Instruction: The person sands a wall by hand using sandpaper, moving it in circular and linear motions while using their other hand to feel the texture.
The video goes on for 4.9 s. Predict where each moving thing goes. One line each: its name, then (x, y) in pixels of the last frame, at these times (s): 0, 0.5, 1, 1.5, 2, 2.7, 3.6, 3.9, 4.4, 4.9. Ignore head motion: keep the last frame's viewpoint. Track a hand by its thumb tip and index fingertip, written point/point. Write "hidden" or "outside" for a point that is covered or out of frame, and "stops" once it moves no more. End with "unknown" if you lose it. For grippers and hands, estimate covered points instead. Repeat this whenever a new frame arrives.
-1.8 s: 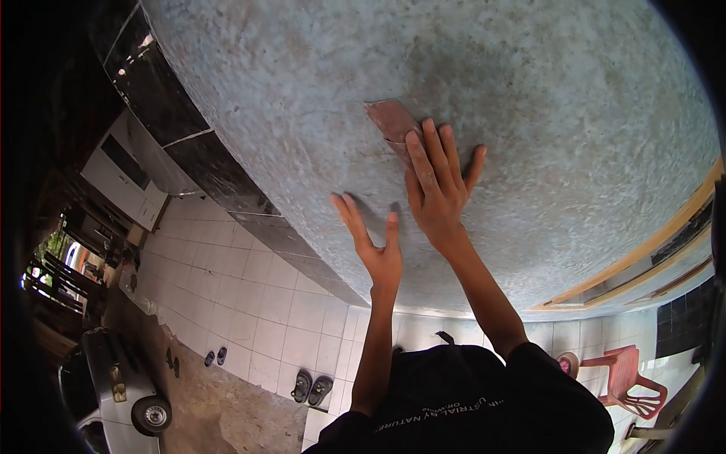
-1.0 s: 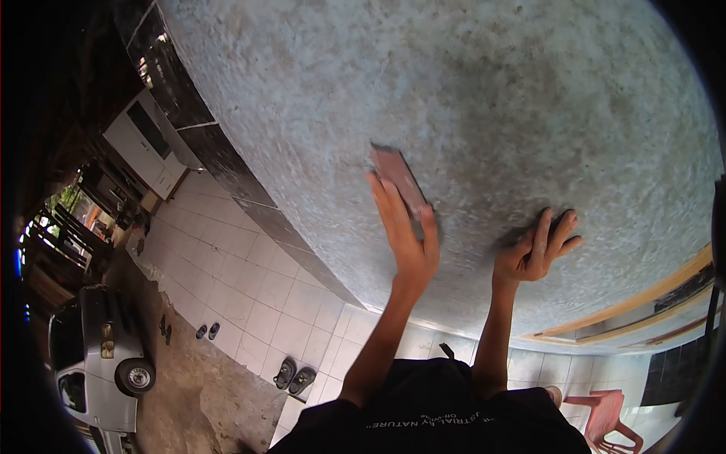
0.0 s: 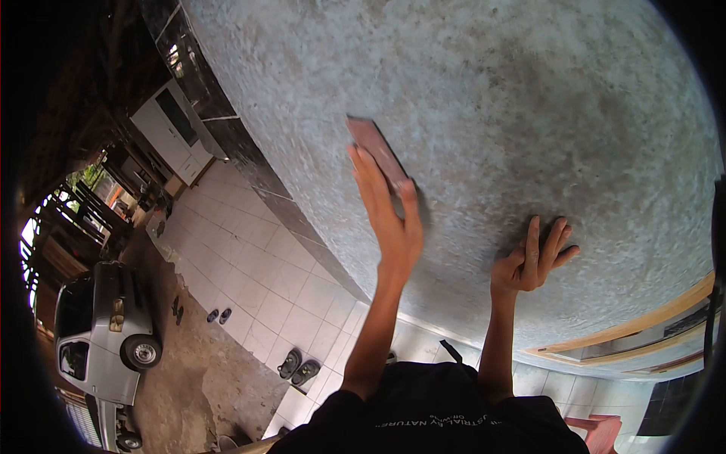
folded reddish-brown sandpaper: (377, 151) (380, 158) (402, 193) (402, 186) (383, 156) (414, 200) (406, 199) (399, 199) (402, 208) (389, 191)
left hand: (410, 183)/(362, 151) (414, 190)/(365, 160) (428, 215)/(384, 186) (430, 211)/(385, 183) (418, 188)/(368, 157) (438, 230)/(398, 199) (428, 218)/(387, 192) (421, 221)/(381, 195) (421, 226)/(385, 200) (412, 214)/(375, 189)
right hand: (531, 248)/(533, 215) (529, 249)/(531, 215) (529, 250)/(528, 216) (529, 249)/(529, 215) (528, 249)/(530, 215) (527, 250)/(530, 216) (516, 244)/(516, 213) (516, 245)/(514, 215) (517, 247)/(514, 216) (501, 240)/(500, 210)

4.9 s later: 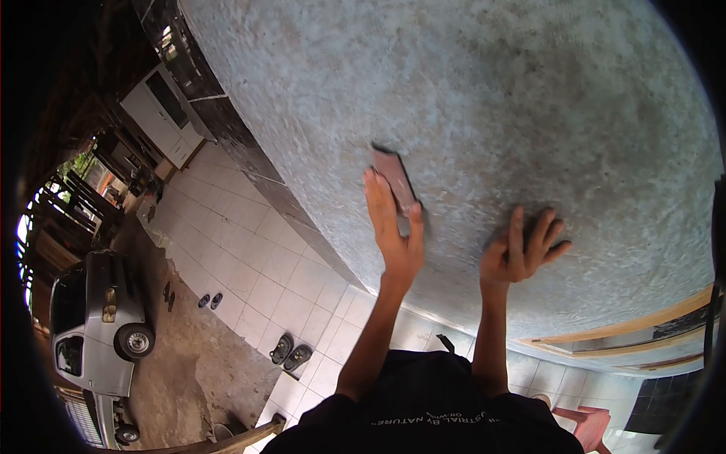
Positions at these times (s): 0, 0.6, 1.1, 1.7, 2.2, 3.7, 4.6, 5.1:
folded reddish-brown sandpaper: (394, 178) (379, 165) (401, 192) (400, 187) (399, 182) (417, 194) (415, 189) (415, 182)
left hand: (418, 204)/(378, 175) (402, 192)/(363, 162) (419, 216)/(383, 187) unknown
right hand: (511, 236)/(512, 204) (492, 225)/(490, 200) (494, 231)/(489, 205) (504, 231)/(501, 207) (499, 227)/(506, 200) (502, 228)/(503, 201) (496, 215)/(503, 187) (496, 215)/(505, 186)

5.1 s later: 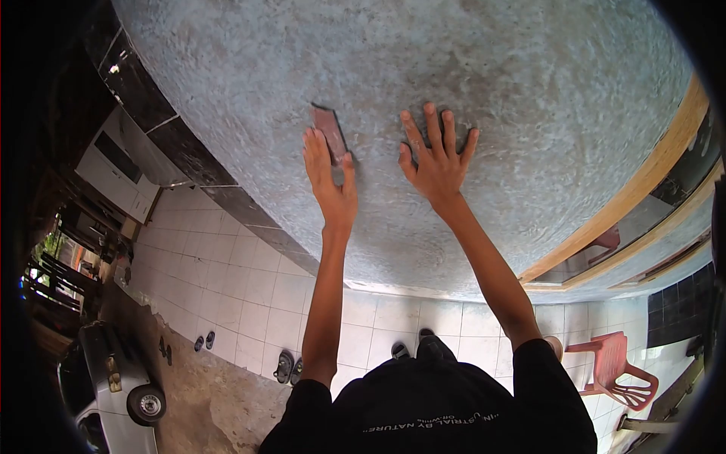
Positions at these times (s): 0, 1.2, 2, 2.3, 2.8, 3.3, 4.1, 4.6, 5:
folded reddish-brown sandpaper: (330, 134) (338, 141) (328, 144) (299, 125) (293, 143) (305, 164) (285, 170) (299, 174) (295, 163)
left hand: (350, 155)/(319, 131) (354, 163)/(326, 137) (349, 162)/(316, 143) (326, 142)/(288, 126) (321, 157)/(285, 148) (330, 175)/(298, 170) (308, 178)/(279, 175) (320, 183)/(291, 179) (319, 175)/(289, 167)

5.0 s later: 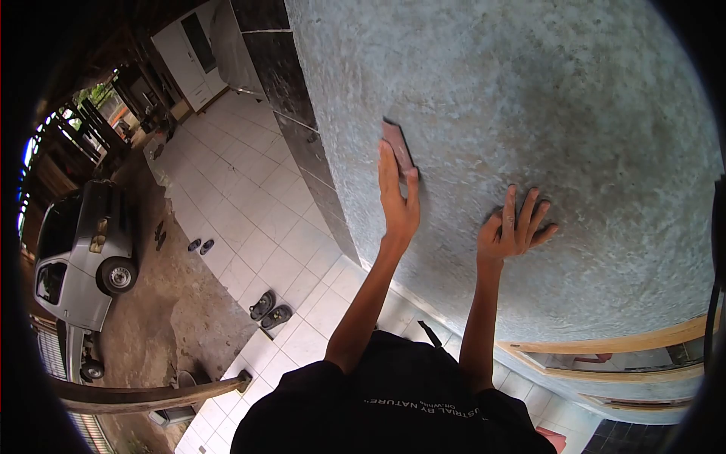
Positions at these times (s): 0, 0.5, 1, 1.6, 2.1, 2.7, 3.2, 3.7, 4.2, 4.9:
folded reddish-brown sandpaper: (397, 146) (420, 136) (429, 130) (441, 123) (438, 103) (405, 111) (389, 147) (360, 154) (353, 172) (376, 198)
left hand: (416, 173)/(388, 147) (433, 167)/(406, 134) unknown

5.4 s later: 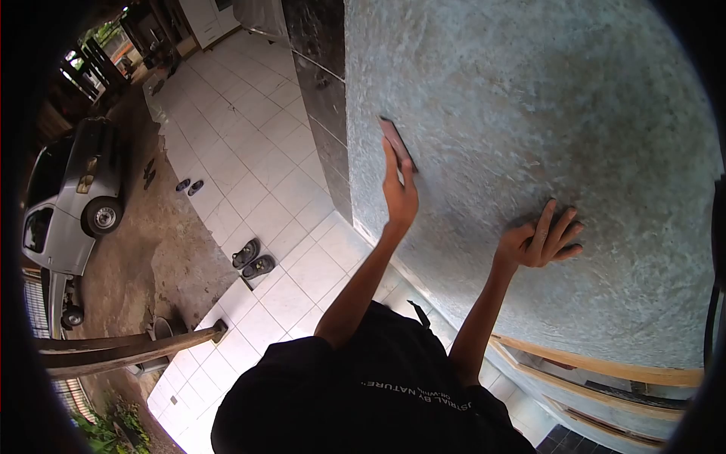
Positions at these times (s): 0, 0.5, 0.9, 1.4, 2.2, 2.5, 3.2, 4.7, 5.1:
folded reddish-brown sandpaper: (396, 143) (409, 112) (442, 117) (451, 114) (525, 93) (520, 111) (581, 93) (584, 69) (574, 88)
left hand: (409, 161)/(385, 141) (424, 137)/(395, 109) (448, 147)/(425, 113) (457, 146)/(438, 113) (508, 131)/(508, 90) (507, 145)/(506, 108) (557, 132)/(568, 91) (571, 117)/(572, 75) (560, 136)/(563, 97)

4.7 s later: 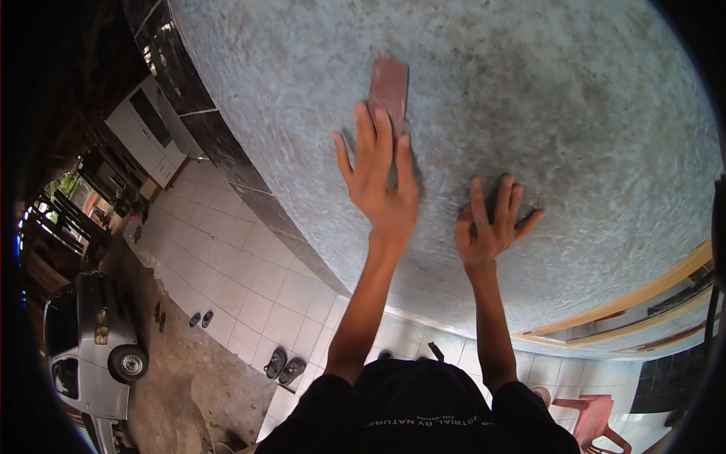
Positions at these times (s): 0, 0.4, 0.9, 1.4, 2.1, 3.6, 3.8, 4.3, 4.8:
folded reddish-brown sandpaper: (389, 95) (397, 114) (392, 94) (381, 128) (347, 128) (362, 171) (338, 153) (308, 140) (326, 129)
left hand: (406, 139)/(379, 112) (412, 159)/(389, 131) (409, 142)/(386, 113) (395, 167)/(371, 142) (366, 163)/(338, 140) (376, 202)/(357, 183) (358, 181)/(336, 162) (330, 168)/(307, 150) (342, 165)/(320, 145)
right hand: (471, 207)/(469, 180) (488, 192)/(492, 161) unknown

